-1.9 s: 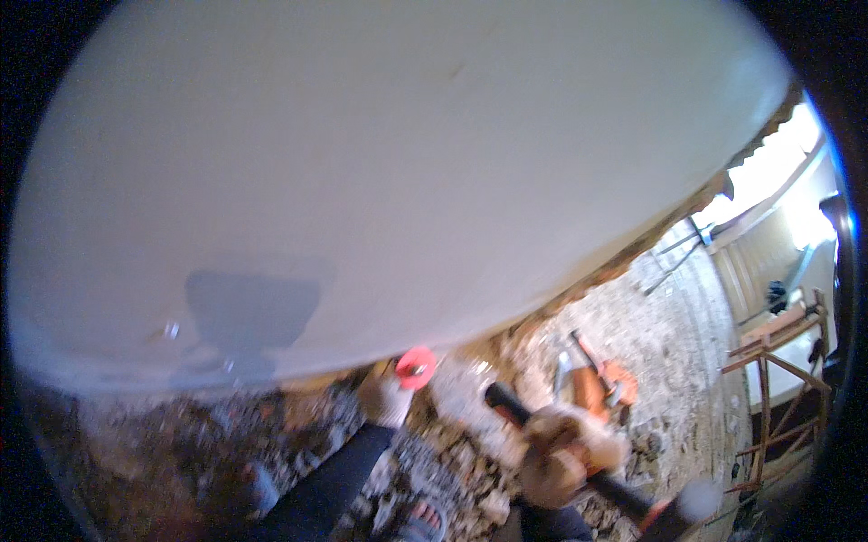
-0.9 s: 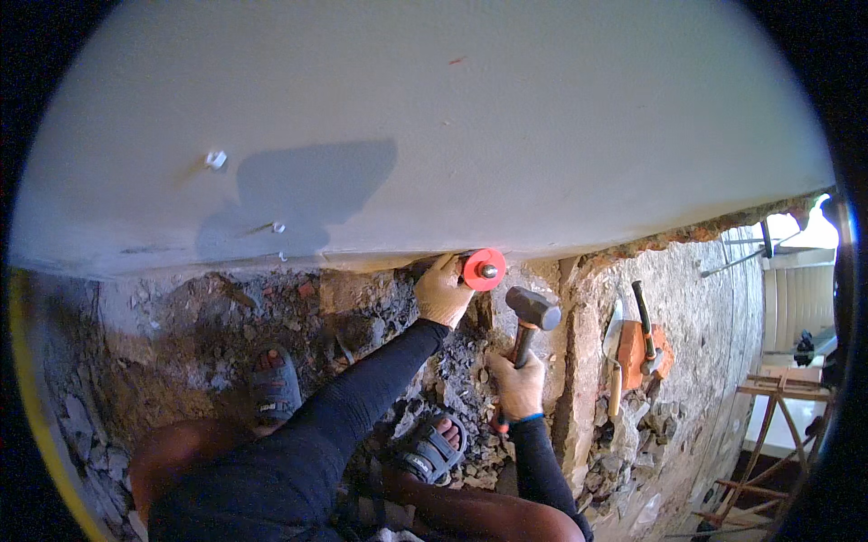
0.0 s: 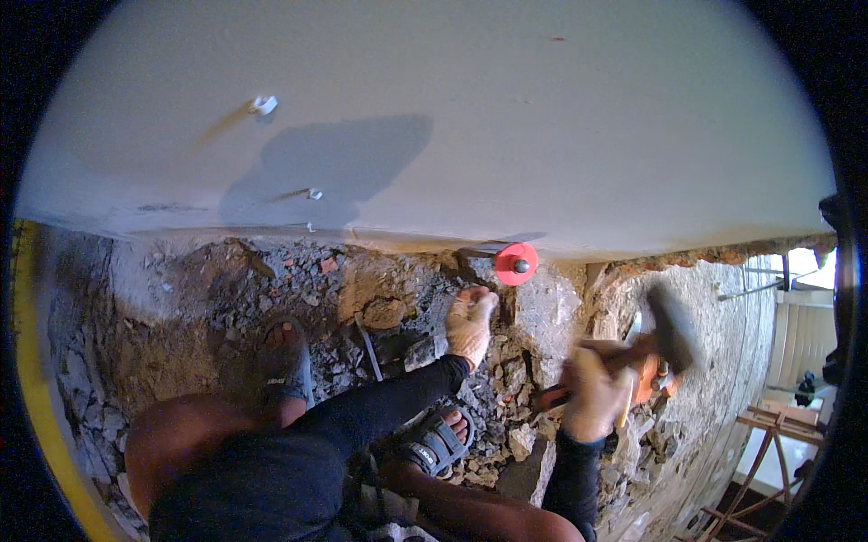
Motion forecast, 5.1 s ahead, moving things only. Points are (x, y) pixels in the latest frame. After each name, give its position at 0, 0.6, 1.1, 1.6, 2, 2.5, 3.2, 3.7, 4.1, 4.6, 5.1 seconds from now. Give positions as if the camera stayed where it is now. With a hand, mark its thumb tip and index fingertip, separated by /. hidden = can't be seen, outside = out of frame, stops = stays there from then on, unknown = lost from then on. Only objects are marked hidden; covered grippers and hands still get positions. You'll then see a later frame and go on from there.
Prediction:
short sledgehammer with orange and black handle: (631, 355) (599, 342) (536, 339) (712, 441) (586, 344) (532, 340) (525, 346) (480, 381) (473, 375) (475, 377) (487, 381)
left hand: (488, 295)/(483, 289) (465, 304)/(470, 305) (499, 399)/(502, 390) (473, 352)/(467, 340) (447, 288)/(449, 286) (431, 290)/(445, 290) (462, 266)/(463, 264) (485, 242)/(481, 236) (479, 230)/(473, 224) (480, 240)/(473, 231) (317, 364)/(341, 346)
right hand: (582, 358)/(589, 353) (564, 357)/(570, 359) (517, 351)/(521, 353) (657, 347)/(664, 340) (557, 355)/(558, 361) (506, 351)/(511, 354) (491, 358)/(496, 365) (456, 395)/(454, 405) (453, 389)/(451, 395) (456, 391)/(452, 398) (461, 392)/(459, 398)

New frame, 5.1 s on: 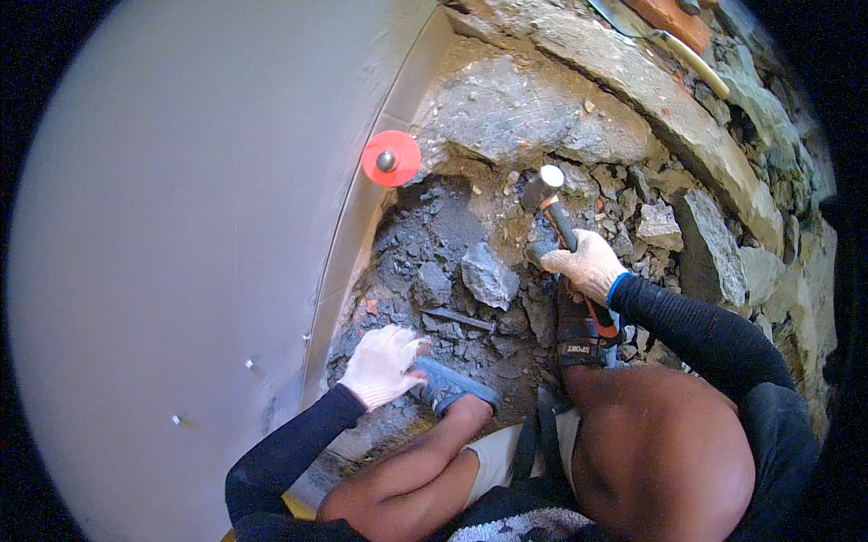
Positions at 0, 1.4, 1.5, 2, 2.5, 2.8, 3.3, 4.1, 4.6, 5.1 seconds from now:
short sledgehammer with orange and black handle: (559, 220) (489, 259) (486, 224) (466, 272) (503, 296) (506, 292) stops
flat steel chisel: (458, 320) (400, 321) (391, 324) (428, 326) (413, 313) (454, 268) (416, 256) (460, 220) (471, 204) (490, 209)
left hand: (425, 378)/(425, 348) (399, 322)/(395, 309) (412, 330)/(404, 318) (438, 346)/(438, 337) (417, 306)/(419, 311) (456, 281)/(456, 291) (423, 257)/(427, 266) (476, 218)/(477, 227) (495, 199)/(496, 213) (511, 211)/(510, 229)
right hand: (548, 261)/(559, 261) (519, 281)/(522, 268) (514, 244)/(518, 234) (494, 273)/(489, 264) (541, 309)/(530, 293) (542, 308)/(537, 291) (543, 315)/(545, 298) (545, 312)/(543, 292) stops

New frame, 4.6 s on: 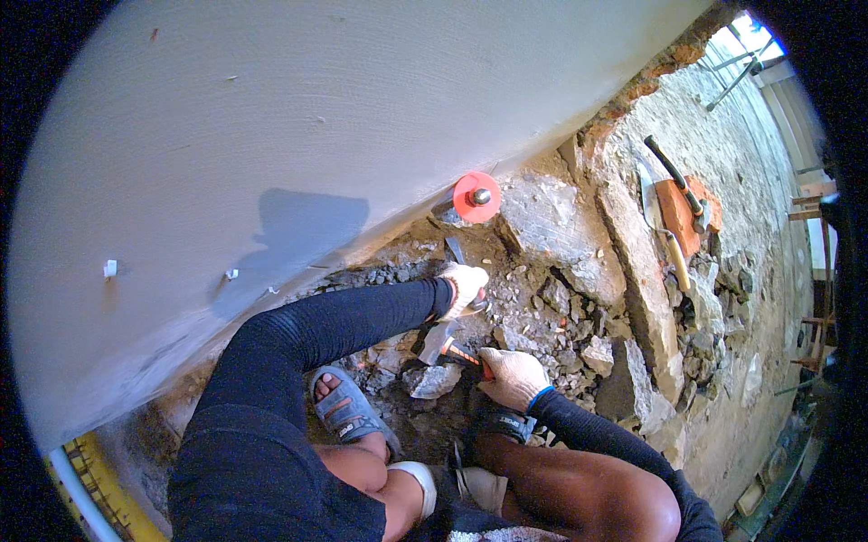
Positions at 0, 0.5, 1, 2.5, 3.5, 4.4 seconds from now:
short sledgehammer with orange and black handle: (461, 354) (460, 354) (459, 354) (456, 353) (473, 365) (458, 382)
flat steel chisel: (464, 270) (483, 282) (437, 281) (408, 266) (451, 275) (449, 272)
left hand: (485, 277)/(481, 288) (499, 293)/(489, 306) (448, 285)/(439, 294) (424, 274)/(414, 283) (457, 289)/(453, 286) (457, 275)/(450, 277)
right hand: (482, 384)/(492, 370) (484, 385)/(491, 368) (482, 383)/(489, 367) (477, 384)/(484, 369) (496, 385)/(507, 372) (487, 402)/(493, 383)

